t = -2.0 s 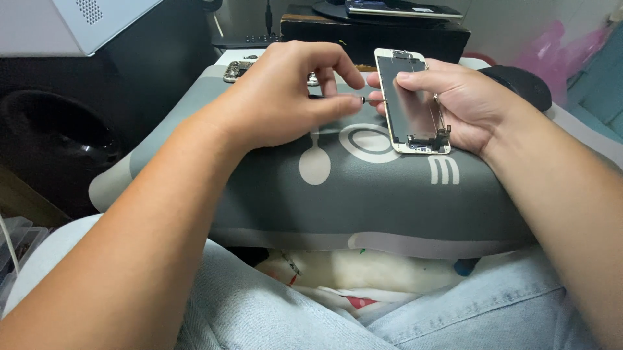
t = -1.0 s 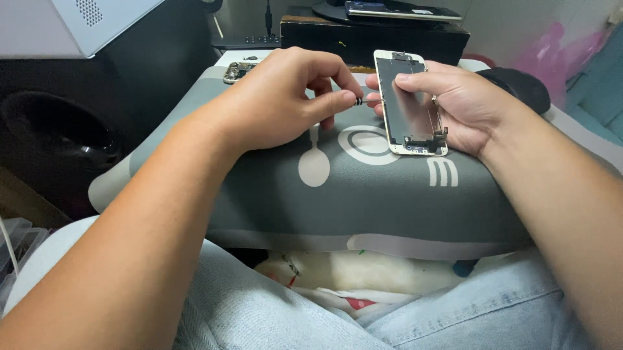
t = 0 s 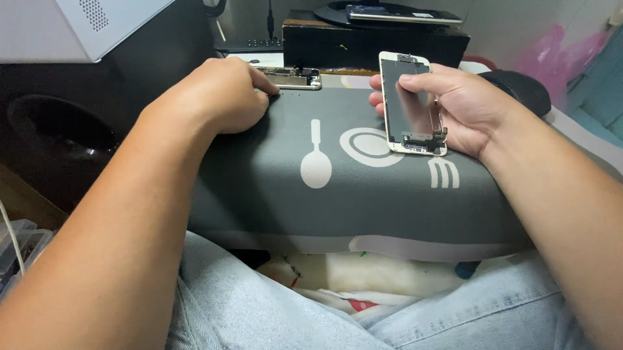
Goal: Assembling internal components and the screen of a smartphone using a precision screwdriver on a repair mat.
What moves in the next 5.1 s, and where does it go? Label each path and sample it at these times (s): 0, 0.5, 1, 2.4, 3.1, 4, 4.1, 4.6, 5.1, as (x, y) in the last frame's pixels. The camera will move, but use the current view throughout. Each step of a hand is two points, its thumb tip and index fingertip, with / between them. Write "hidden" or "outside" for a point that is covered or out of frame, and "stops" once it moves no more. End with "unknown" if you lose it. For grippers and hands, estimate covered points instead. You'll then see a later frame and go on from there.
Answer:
white phone screen assembly: (412, 104) (416, 87) (404, 76) (421, 64) stops
black precision screwdriver: (277, 75) (251, 64) (332, 64) (359, 109) (360, 112) (356, 110) stops
silver metal screen backplate: (412, 104) (416, 87) (404, 76) (421, 64) (419, 65) (420, 60) stops
left hand: (251, 94)/(280, 95) (264, 63)/(273, 67) (354, 78)/(345, 99) (378, 117)/(381, 112) (377, 120)/(383, 112) (384, 113)/(374, 126) (383, 109)/(375, 124) stops
right hand: (402, 81)/(381, 81) (423, 69)/(413, 57) (429, 60)/(431, 54) (426, 34)/(391, 44) (425, 34)/(384, 50) (446, 24)/(405, 47) (447, 21)/(408, 41) stops

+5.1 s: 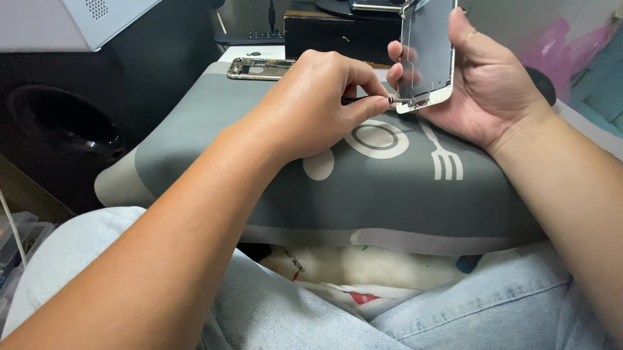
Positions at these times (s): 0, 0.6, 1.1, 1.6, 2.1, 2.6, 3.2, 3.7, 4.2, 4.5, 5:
black precision screwdriver: (358, 99) (358, 101) (355, 102) (354, 106) (355, 107) (352, 107) (355, 107) (355, 102) (273, 89) (272, 82) (270, 71)
left hand: (385, 103)/(383, 113) (385, 104)/(383, 114) (383, 107)/(367, 119) (382, 103)/(378, 109) (375, 101)/(382, 109) (377, 100)/(377, 114) (381, 106)/(384, 109) (378, 98)/(386, 109) (277, 88)/(292, 87) (283, 89)/(301, 92) (279, 71)/(290, 69)
right hand: (454, 7)/(417, 29) (451, 9)/(417, 29) (446, 15)/(406, 43) (443, 19)/(394, 47) (441, 21)/(397, 51) (443, 17)/(386, 61) (444, 17)/(393, 50) (450, 11)/(401, 42) (458, 3)/(411, 31) (457, 3)/(409, 32) (472, 1)/(405, 23)

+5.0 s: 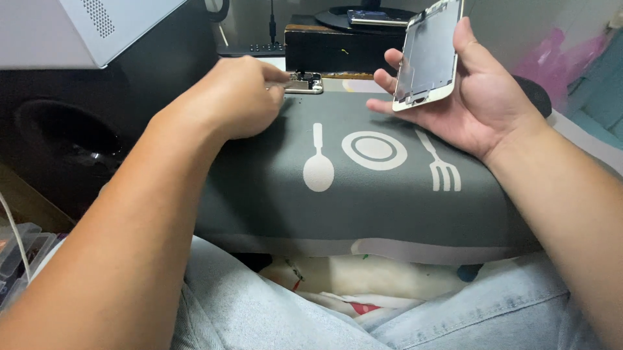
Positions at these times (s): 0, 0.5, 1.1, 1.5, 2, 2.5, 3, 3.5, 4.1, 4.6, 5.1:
white phone screen assembly: (427, 55) (426, 65) (425, 66) (419, 65) (419, 64) (418, 64) (419, 63) (422, 62) (440, 62) (439, 65) (431, 68)
black precision screwdriver: (271, 86) (381, 111) (380, 113) (385, 115) (384, 115) (390, 122) (381, 123) (389, 129) (270, 90) (281, 106) (288, 56)
silver metal screen backplate: (427, 55) (426, 65) (425, 66) (419, 65) (419, 64) (418, 64) (419, 63) (422, 62) (440, 62) (439, 65) (431, 68)
left hand: (279, 86)/(290, 83) (404, 118)/(398, 111) (402, 118)/(396, 112) (394, 127)/(399, 112) (401, 109)/(406, 108) (395, 112)/(405, 106) (400, 118)/(403, 109) (390, 106)/(399, 119) (280, 93)/(294, 101) (249, 109)/(295, 105) (310, 70)/(303, 76)
right hand: (464, 20)/(401, 39) (432, 36)/(402, 49) (428, 37)/(396, 56) (435, 26)/(402, 60) (434, 28)/(397, 53) (432, 29)/(393, 50) (434, 30)/(389, 62) (444, 29)/(394, 60) (468, 29)/(413, 48) (465, 29)/(415, 49) (447, 39)/(400, 53)

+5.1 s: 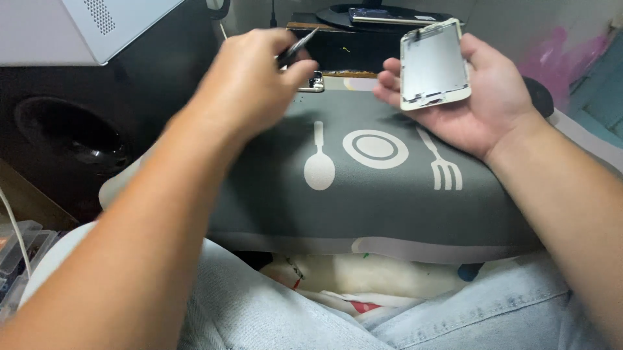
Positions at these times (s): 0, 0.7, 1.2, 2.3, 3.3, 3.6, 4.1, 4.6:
white phone screen assembly: (434, 65) (423, 71) (410, 72) (419, 77) (417, 91) (417, 96) (405, 70) (442, 40)
black precision screwdriver: (290, 52) (397, 89) (392, 97) (239, 74) (333, 50) (322, 42) (343, 55) (371, 65)
silver metal screen backplate: (434, 65) (423, 71) (410, 72) (419, 77) (415, 90) (413, 94) (448, 108) (438, 60)
left hand: (312, 67)/(305, 73) (403, 113)/(392, 112) (399, 126)/(384, 130) (266, 86)/(235, 91) (362, 50)/(374, 38) (352, 47)/(365, 41) (374, 30)/(363, 81) (427, 111)/(369, 107)
right hand: (451, 35)/(403, 50) (425, 42)/(396, 53) (411, 40)/(368, 47) (424, 67)/(390, 67) (420, 40)/(358, 68) (418, 45)/(353, 69) (434, 33)/(381, 74) (475, 17)/(443, 34)

